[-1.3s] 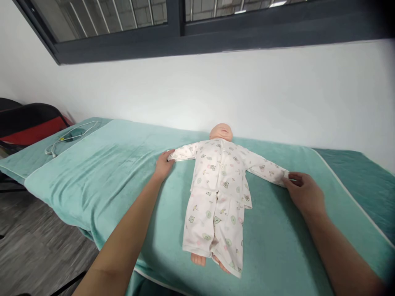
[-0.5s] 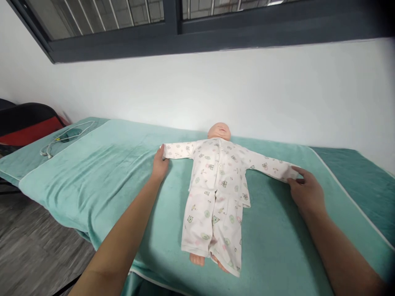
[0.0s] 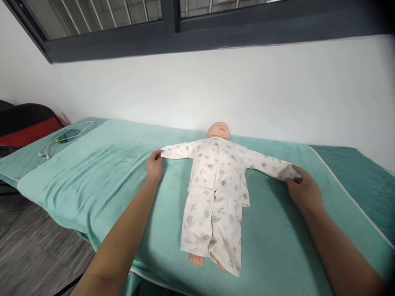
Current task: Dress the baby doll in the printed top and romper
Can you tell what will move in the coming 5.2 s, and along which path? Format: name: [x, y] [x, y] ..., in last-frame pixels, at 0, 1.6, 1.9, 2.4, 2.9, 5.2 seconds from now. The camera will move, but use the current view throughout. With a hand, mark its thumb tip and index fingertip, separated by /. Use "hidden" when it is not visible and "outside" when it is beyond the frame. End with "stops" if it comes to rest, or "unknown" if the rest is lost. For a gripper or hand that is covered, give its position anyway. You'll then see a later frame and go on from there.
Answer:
left hand: [162, 156]/[163, 151] [160, 159]/[165, 153] [157, 159]/[160, 154] [157, 160]/[160, 155] [158, 160]/[161, 155] [198, 165]/[199, 162]

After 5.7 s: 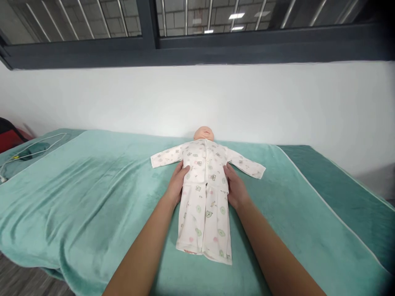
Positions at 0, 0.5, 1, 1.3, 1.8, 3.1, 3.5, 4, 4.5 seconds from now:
left hand: [190, 166]/[186, 158] [190, 165]/[189, 161] [191, 170]/[190, 165] [190, 172]/[189, 165] [186, 169]/[187, 168] [168, 187]/[169, 186] [119, 255]/[125, 248] [126, 278]/[134, 270] [128, 277]/[134, 268]
right hand: [224, 165]/[217, 160] [234, 161]/[230, 160] [239, 160]/[239, 161] [247, 164]/[245, 161] unknown

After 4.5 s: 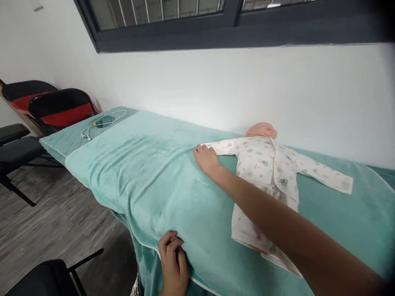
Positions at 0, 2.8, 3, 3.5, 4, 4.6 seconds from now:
baby doll in printed top and pants: [267, 179] [292, 181] stops
bundled white romper with teal print: hidden [95, 235] [187, 229] [300, 222] [363, 244] [381, 233]
left hand: [175, 247]/[181, 242] [94, 223]/[85, 213] [186, 213]/[174, 183] [314, 243]/[283, 195] [254, 186]/[251, 182] [268, 142]/[270, 139]
right hand: [203, 156]/[198, 154] outside/[226, 268] outside/[220, 203] [283, 243]/[298, 203] outside/[392, 238] [283, 143]/[278, 138]

